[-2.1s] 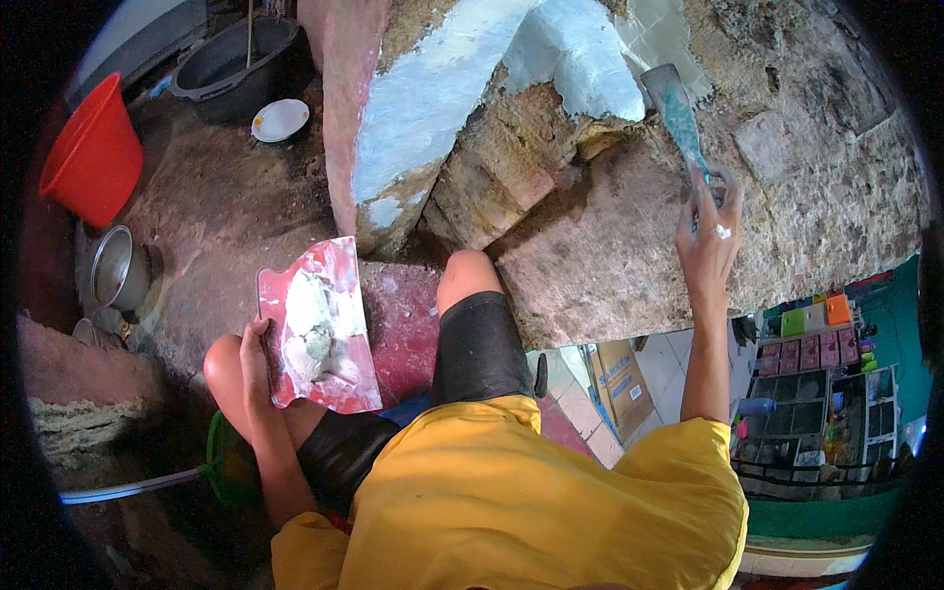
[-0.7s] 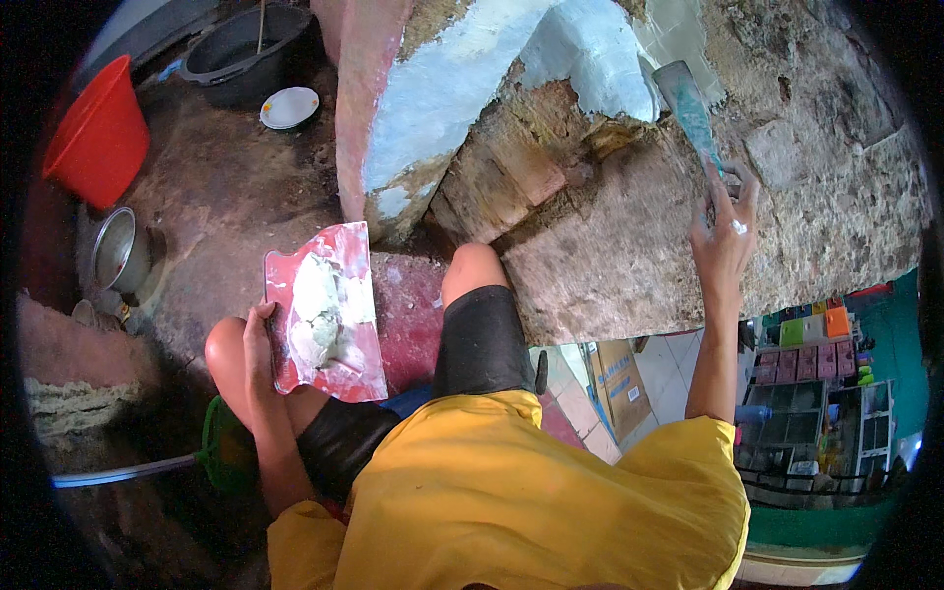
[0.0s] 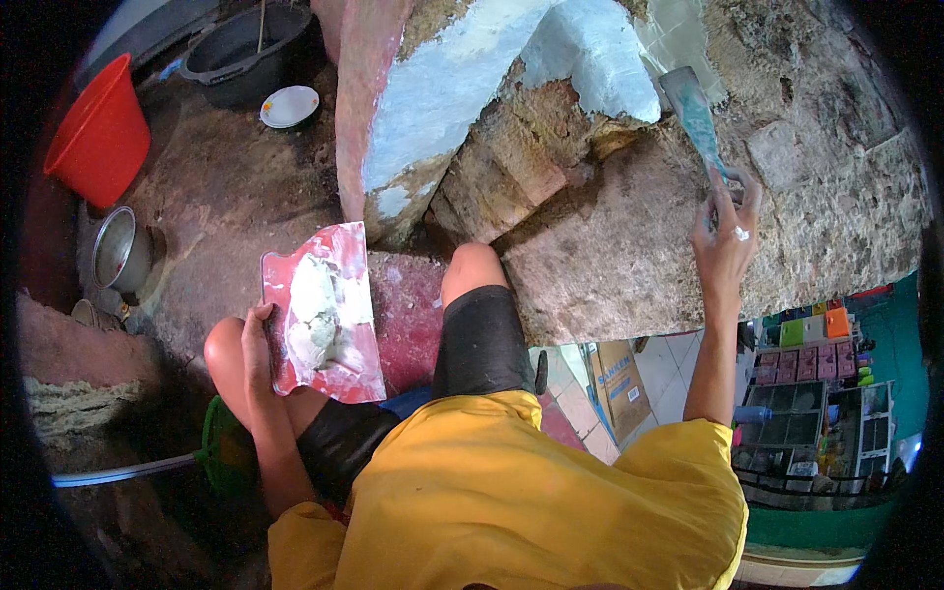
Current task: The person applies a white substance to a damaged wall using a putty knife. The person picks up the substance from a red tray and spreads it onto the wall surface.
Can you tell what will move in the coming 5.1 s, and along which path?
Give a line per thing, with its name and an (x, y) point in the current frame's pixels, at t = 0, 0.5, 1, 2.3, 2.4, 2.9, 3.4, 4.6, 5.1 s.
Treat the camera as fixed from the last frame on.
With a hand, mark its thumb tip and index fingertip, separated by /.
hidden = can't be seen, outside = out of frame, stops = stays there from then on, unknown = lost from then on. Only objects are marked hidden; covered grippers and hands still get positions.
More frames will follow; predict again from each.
red plastic tray with white putty: (320, 314) (322, 322) (337, 322) (328, 369) (332, 369) (338, 362) (331, 319) (327, 312) (329, 310)
putty knife with teal handle: (701, 130) (700, 135) (408, 267) (486, 303) (482, 309) (460, 341) (492, 244) (702, 142) (701, 136)
left hand: (267, 304)/(281, 302) (266, 304)/(284, 297) (273, 295)/(293, 295) (287, 304)/(300, 308) (295, 303)/(308, 308) (300, 297)/(312, 307) (284, 272)/(293, 292) (278, 284)/(287, 297) (278, 282)/(289, 297)
right hand: (714, 212)/(714, 166) (715, 208)/(717, 173) (459, 302)/(448, 276) (522, 283)/(513, 274) (515, 286)/(507, 276) (492, 320)/(479, 307) (539, 274)/(530, 245) (722, 186)/(719, 168) (722, 186)/(719, 166)

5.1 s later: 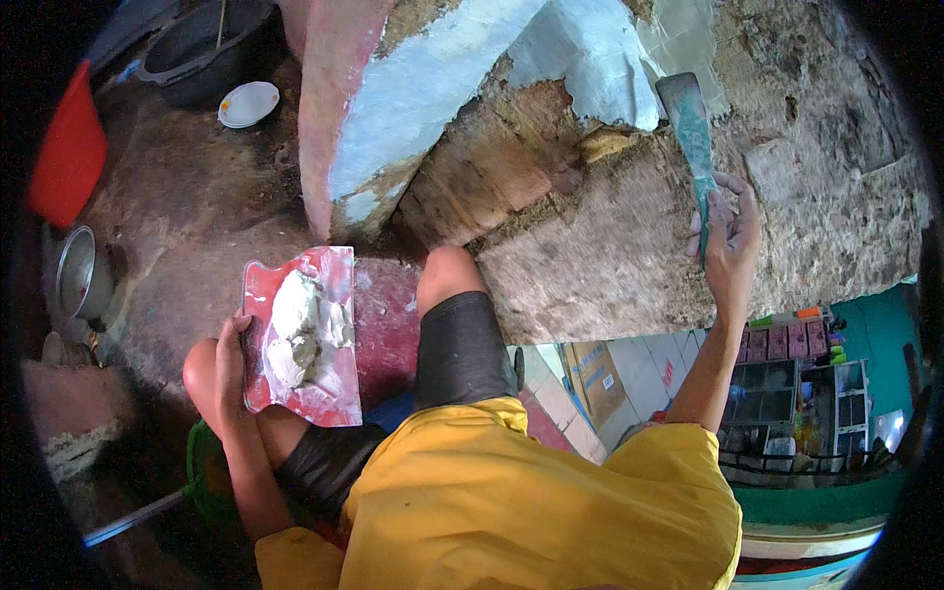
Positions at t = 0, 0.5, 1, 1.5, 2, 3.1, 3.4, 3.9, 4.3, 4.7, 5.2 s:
red plastic tray with white putty: (302, 338) (300, 342) (300, 338) (311, 362) (247, 327) (267, 317) stops
putty knife with teal handle: (696, 147) (707, 169) (702, 175) (406, 317) (518, 261) (683, 139) (682, 145) (684, 147) (679, 141) (685, 145) (696, 148)
left hand: (246, 313)/(258, 325) (244, 315)/(256, 329) (239, 312)/(246, 337) (237, 322)/(254, 331) (179, 327)/(198, 316) (204, 317)/(217, 316) stops
right hand: (715, 199)/(712, 179) (718, 218)/(718, 196) (715, 225)/(715, 205) (457, 328)/(441, 316) (551, 304)/(550, 263) (686, 190)/(697, 155) (684, 200)/(695, 162) (689, 206)/(699, 170) (684, 197)/(693, 165) (687, 204)/(700, 171) (694, 197)/(707, 166)

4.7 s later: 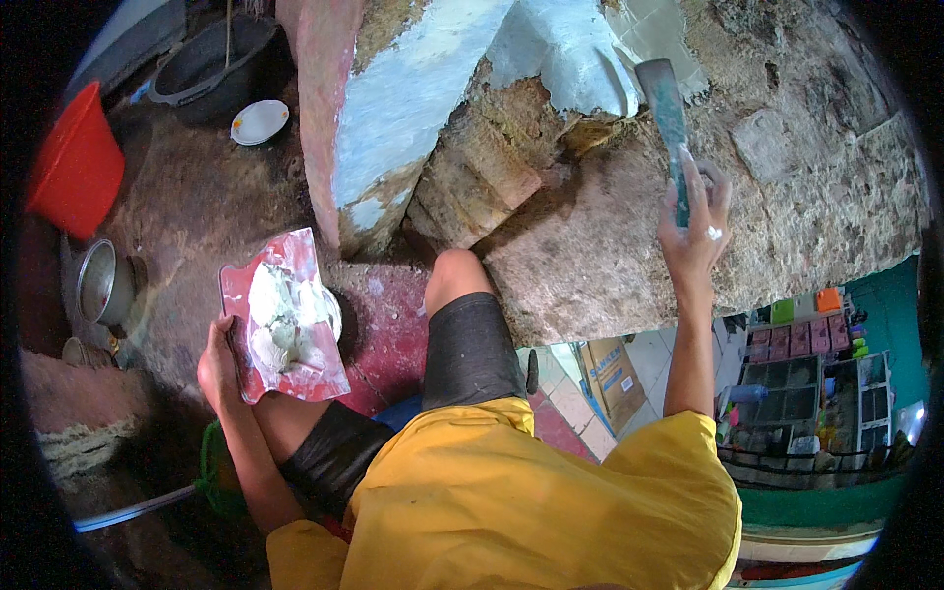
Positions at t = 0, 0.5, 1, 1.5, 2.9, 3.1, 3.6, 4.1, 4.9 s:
putty knife with teal handle: (671, 130) (682, 131) (670, 131) (657, 116) (682, 145) (672, 142) (681, 154) (683, 157) (675, 147)
right hand: (679, 190)/(687, 153) (686, 182)/(694, 148) (677, 186)/(685, 149) (668, 169)/(673, 133) (686, 197)/(695, 164) (681, 198)/(688, 163) (689, 209)/(696, 175) (693, 212)/(699, 180) (684, 203)/(691, 171)

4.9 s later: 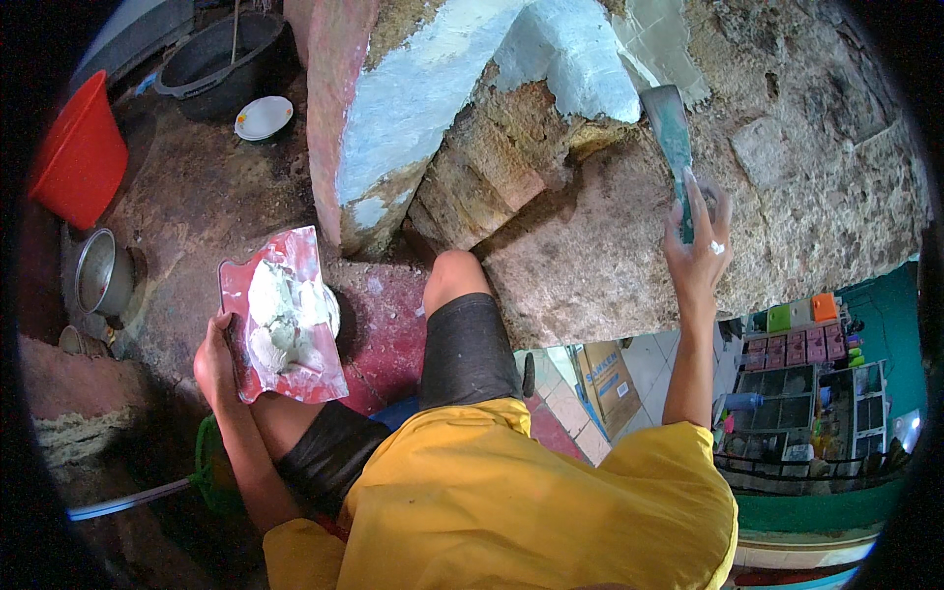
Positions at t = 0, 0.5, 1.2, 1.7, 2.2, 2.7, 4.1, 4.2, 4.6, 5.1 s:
red plastic tray with white putty: (282, 317) (284, 317) (284, 318) (284, 318) (282, 319) (284, 321) (287, 316) (284, 319) (313, 337) (287, 326)
putty knife with teal handle: (676, 152) (674, 133) (663, 115) (691, 174) (669, 127) (689, 155) (699, 168) (705, 170) (445, 264) (551, 251)
left hand: (217, 316)/(228, 316) (217, 318)/(230, 317) (219, 317)/(231, 315) (220, 315)/(229, 315) (217, 316)/(232, 321) (219, 317)/(230, 315) (220, 315)/(233, 315) (221, 314)/(234, 316) (239, 307)/(257, 310) (222, 315)/(233, 310)
right hand: (683, 207)/(691, 176) (685, 188)/(691, 156) (672, 171)/(678, 139) (699, 226)/(702, 195) (681, 186)/(685, 156) (698, 214)/(701, 181) (704, 225)/(710, 193) (708, 228)/(719, 194) (506, 296)/(494, 263) (600, 280)/(582, 244)

